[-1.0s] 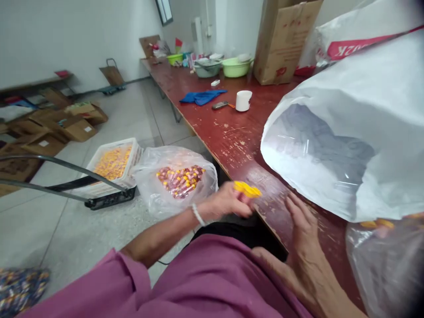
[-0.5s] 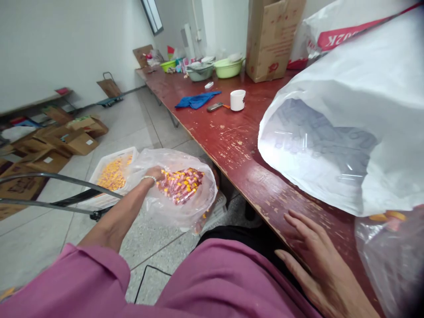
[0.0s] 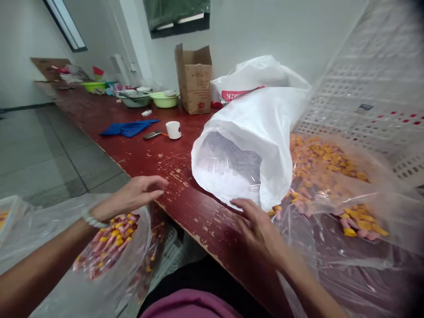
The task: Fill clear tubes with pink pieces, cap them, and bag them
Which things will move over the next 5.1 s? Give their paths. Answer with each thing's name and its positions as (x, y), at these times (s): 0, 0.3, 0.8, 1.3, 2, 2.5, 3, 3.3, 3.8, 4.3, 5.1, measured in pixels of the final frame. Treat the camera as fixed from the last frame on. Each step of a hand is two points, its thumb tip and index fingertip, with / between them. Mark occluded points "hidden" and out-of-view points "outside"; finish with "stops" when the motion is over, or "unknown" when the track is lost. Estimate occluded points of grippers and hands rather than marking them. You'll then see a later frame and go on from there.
bunch of clear tubes: hidden hidden hidden hidden (217, 168) (216, 175) (213, 179) (222, 192) (228, 200) (236, 215) (253, 235)
left hand: (160, 192)/(166, 188) (206, 164)/(216, 160) (203, 158)/(213, 154) (204, 165)/(209, 163) (220, 173)/(221, 168) (226, 178)/(226, 173) (220, 177)/(221, 171) (227, 182)/(231, 182) (242, 211)/(239, 198) (246, 225)/(245, 212) (264, 251)/(268, 239)
right hand: (237, 215)/(228, 202) (258, 184)/(251, 180) (249, 180)/(243, 174) (226, 170)/(222, 168) (234, 178)/(233, 172) (232, 182)/(225, 176) (246, 181)/(240, 175) (234, 194)/(225, 188) (302, 219)/(292, 212) (340, 220)/(340, 219) (286, 262)/(266, 234)

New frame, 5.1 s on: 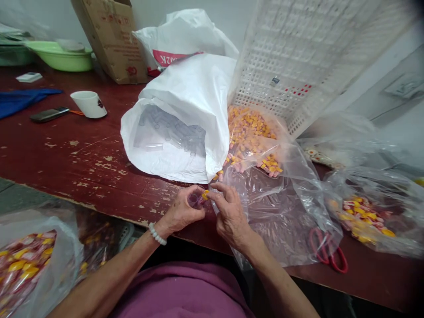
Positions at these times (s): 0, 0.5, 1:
bunch of clear tubes: (196, 200) (183, 194) (182, 193)
pink piece with yellow cap: (205, 196) (192, 191) (191, 189)
left hand: (205, 209)/(208, 199) (197, 203)/(192, 192) (199, 200)/(190, 188)
right hand: (221, 210)/(204, 195) (252, 165)/(252, 161) (229, 165)/(227, 161)

